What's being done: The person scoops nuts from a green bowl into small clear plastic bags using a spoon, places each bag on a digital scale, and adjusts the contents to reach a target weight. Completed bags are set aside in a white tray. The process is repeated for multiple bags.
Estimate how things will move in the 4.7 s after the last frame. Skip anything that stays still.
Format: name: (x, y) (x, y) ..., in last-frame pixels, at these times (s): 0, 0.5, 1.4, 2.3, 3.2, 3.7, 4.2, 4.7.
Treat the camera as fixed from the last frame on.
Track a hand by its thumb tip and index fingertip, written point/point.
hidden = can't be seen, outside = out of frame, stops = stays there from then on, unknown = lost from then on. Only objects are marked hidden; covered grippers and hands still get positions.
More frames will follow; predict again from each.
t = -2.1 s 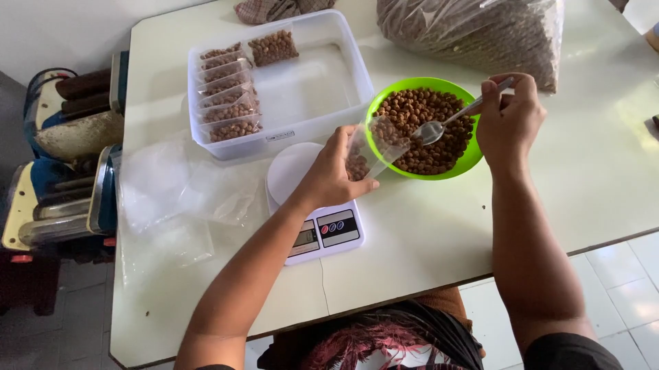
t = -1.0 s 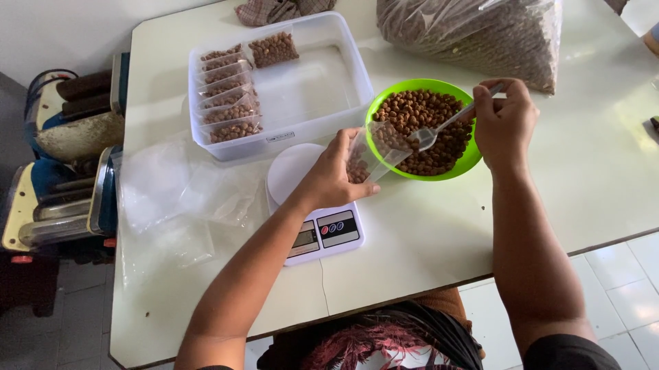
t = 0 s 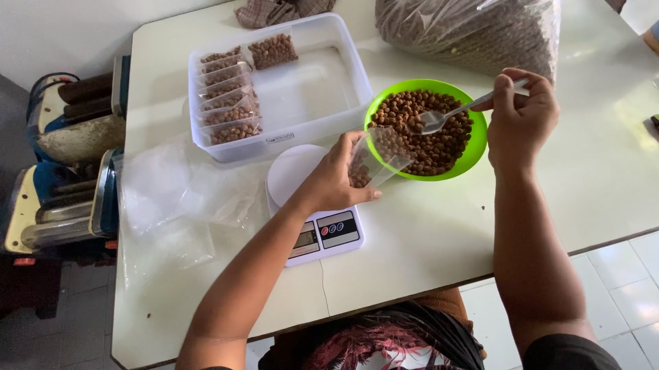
metal spoon: (461, 109) (440, 121) stops
small clear plastic bag of nuts: (374, 160) (373, 163) (343, 140) (348, 138) (328, 142) (317, 145) (321, 141) (324, 136)
left hand: (380, 195)/(366, 139) (378, 196)/(364, 140) (346, 162)/(338, 108) (349, 178)/(335, 145) (332, 178)/(320, 155) (323, 169)/(319, 149) (320, 182)/(311, 167) (326, 174)/(315, 147)
right hand: (504, 77)/(503, 78) (486, 99)/(492, 98) (457, 103)/(486, 84) (344, 191)/(345, 126) (338, 173)/(346, 149) (340, 172)/(347, 157) (341, 170)/(348, 152) (338, 168)/(346, 158)

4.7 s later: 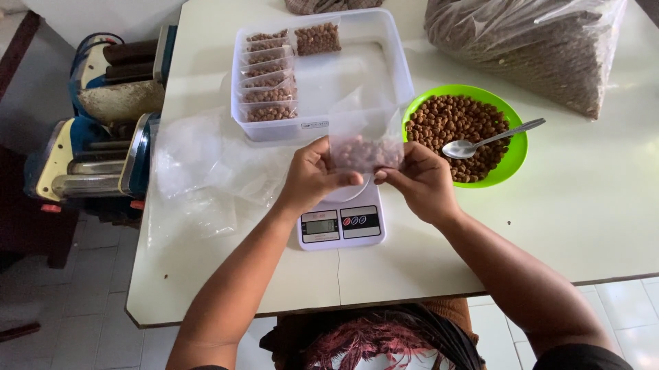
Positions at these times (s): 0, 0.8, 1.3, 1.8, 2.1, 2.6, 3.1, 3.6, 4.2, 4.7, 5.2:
small clear plastic bag of nuts: (366, 139) (353, 152) (356, 156) (365, 142) (364, 142) (361, 147) (362, 148) (362, 146) (366, 153) (365, 146) (366, 145)
left hand: (363, 178)/(355, 149) (369, 186)/(362, 161) (368, 184)/(359, 158) (364, 180)/(356, 156) (365, 184)/(352, 156) (370, 186)/(359, 154) (367, 184)/(360, 154) (372, 177)/(364, 155) (374, 188)/(359, 160) (365, 172)/(359, 149) (357, 169)/(353, 145)
right hand: (374, 174)/(384, 164) (366, 183)/(374, 163) (360, 192)/(374, 170) (368, 182)/(381, 158) (376, 175)/(387, 157) (365, 184)/(377, 158) (373, 184)/(383, 155) (376, 183)/(386, 162) (378, 174)/(386, 165) (379, 179)/(386, 164) (386, 168)/(391, 159)

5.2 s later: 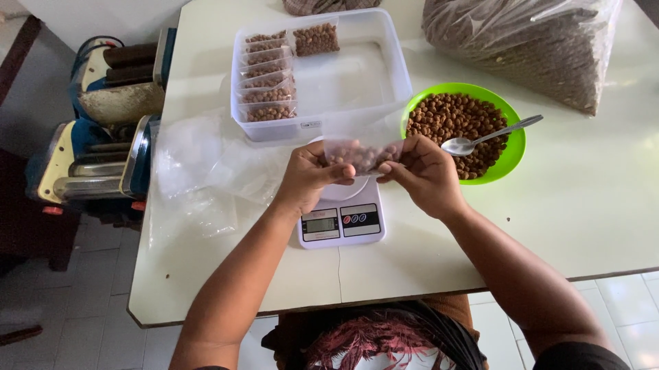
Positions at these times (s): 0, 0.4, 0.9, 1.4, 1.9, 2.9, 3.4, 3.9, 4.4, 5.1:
metal spoon: (487, 137) (487, 137) (487, 137) (487, 137) (487, 137) (487, 137) (487, 137) (487, 137) (487, 137) (502, 146)
small clear plastic bag of nuts: (364, 144) (371, 146) (373, 144) (368, 148) (370, 144) (367, 140) (376, 143) (378, 140) (392, 119) (410, 149)
left hand: (355, 169)/(351, 145) (360, 177)/(356, 147) (358, 181)/(351, 152) (363, 186)/(350, 159) (365, 183)/(353, 155) (366, 175)/(354, 143) (364, 171)/(337, 135) (402, 182)/(343, 118) (410, 157)/(376, 81) (409, 180)/(404, 127)
right hand: (384, 167)/(389, 158) (374, 178)/(383, 163) (373, 176)/(386, 159) (373, 176)/(386, 162) (369, 175)/(380, 156) (369, 174)/(385, 167) (367, 181)/(377, 161) (370, 171)/(388, 154) (384, 174)/(402, 137) (553, 102)/(571, 95)

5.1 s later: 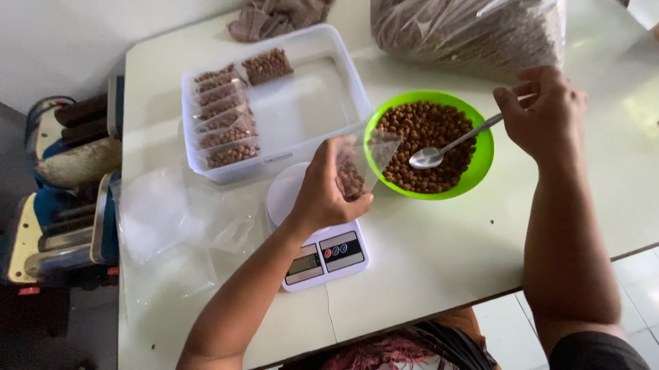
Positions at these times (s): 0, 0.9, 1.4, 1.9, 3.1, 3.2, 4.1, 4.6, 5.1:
metal spoon: (461, 139) (467, 107) (465, 104) (450, 113) (438, 122) (429, 125) (475, 88) (466, 101) (496, 90)
small clear plastic bag of nuts: (362, 164) (366, 168) (367, 167) (368, 168) (365, 170) (366, 170) (334, 156) (367, 171) (360, 161)
left hand: (368, 197)/(353, 143) (361, 199)/(356, 146) (361, 200)/(357, 149) (365, 204)/(357, 152) (369, 204)/(353, 155) (369, 204)/(354, 156) (344, 180)/(358, 138) (378, 209)/(363, 152) (376, 197)/(353, 147)
right hand: (502, 89)/(519, 79) (510, 76)/(504, 77) (510, 68)/(502, 71) (480, 83)/(474, 87) (491, 87)/(478, 90) (479, 91)/(470, 91) (548, 68)/(531, 70) (525, 66)/(510, 69) (555, 67)/(546, 56)

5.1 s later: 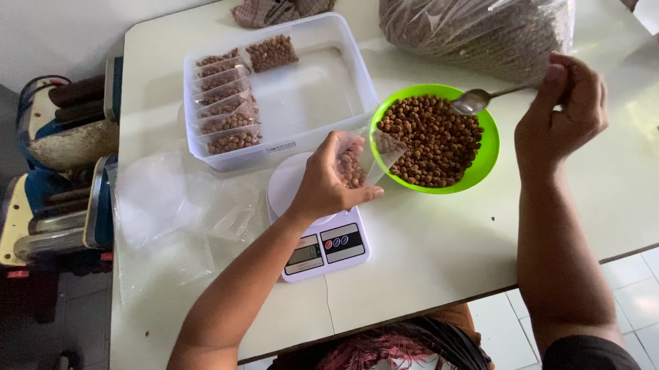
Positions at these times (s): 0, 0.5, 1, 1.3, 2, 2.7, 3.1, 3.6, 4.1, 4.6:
metal spoon: (502, 92) (442, 119) (410, 146) (427, 142) (500, 97) (481, 117) (500, 103) (495, 124) (488, 119) (476, 115)
right hand: (563, 70)/(555, 60) (450, 133)/(446, 131) (418, 173)/(414, 174) (434, 162)/(436, 162) (533, 83)/(518, 92) (505, 92)/(498, 103) (518, 86)/(514, 88) (524, 82)/(519, 91) (539, 87)/(524, 86) (526, 72)/(514, 80)

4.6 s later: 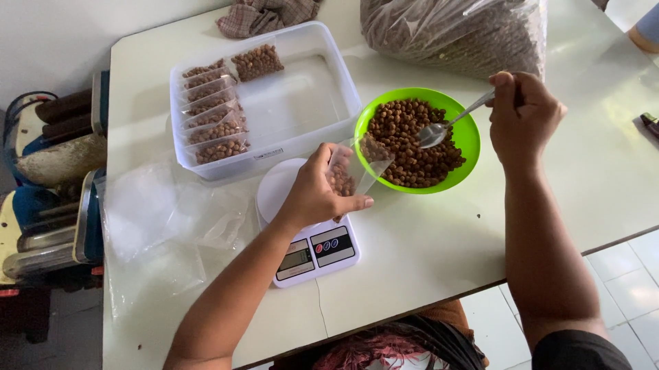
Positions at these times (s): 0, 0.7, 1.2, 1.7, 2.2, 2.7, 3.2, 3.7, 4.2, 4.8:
metal spoon: (459, 116) (448, 118) (452, 112) (447, 119) (431, 125) (431, 126) (470, 95) (441, 128) (447, 131) (447, 131)
small clear plastic bag of nuts: (354, 173) (355, 170) (361, 167) (365, 167) (364, 169) (364, 169) (364, 169) (357, 161) (352, 116) (368, 136)
left hand: (371, 203)/(349, 160) (372, 199)/(349, 160) (379, 199)/(352, 160) (382, 200)/(353, 159) (382, 200)/(356, 158) (383, 200)/(357, 159) (383, 199)/(358, 159) (377, 187)/(353, 142) (365, 142)/(340, 105) (373, 183)/(358, 148)
right hand: (505, 73)/(493, 81) (480, 85)/(470, 97) (499, 80)/(484, 82) (504, 77)/(488, 78) (486, 83)/(471, 86) (485, 85)/(474, 84) (563, 78)/(539, 72) (482, 100)/(491, 120) (369, 171)/(378, 115) (379, 174)/(380, 139)

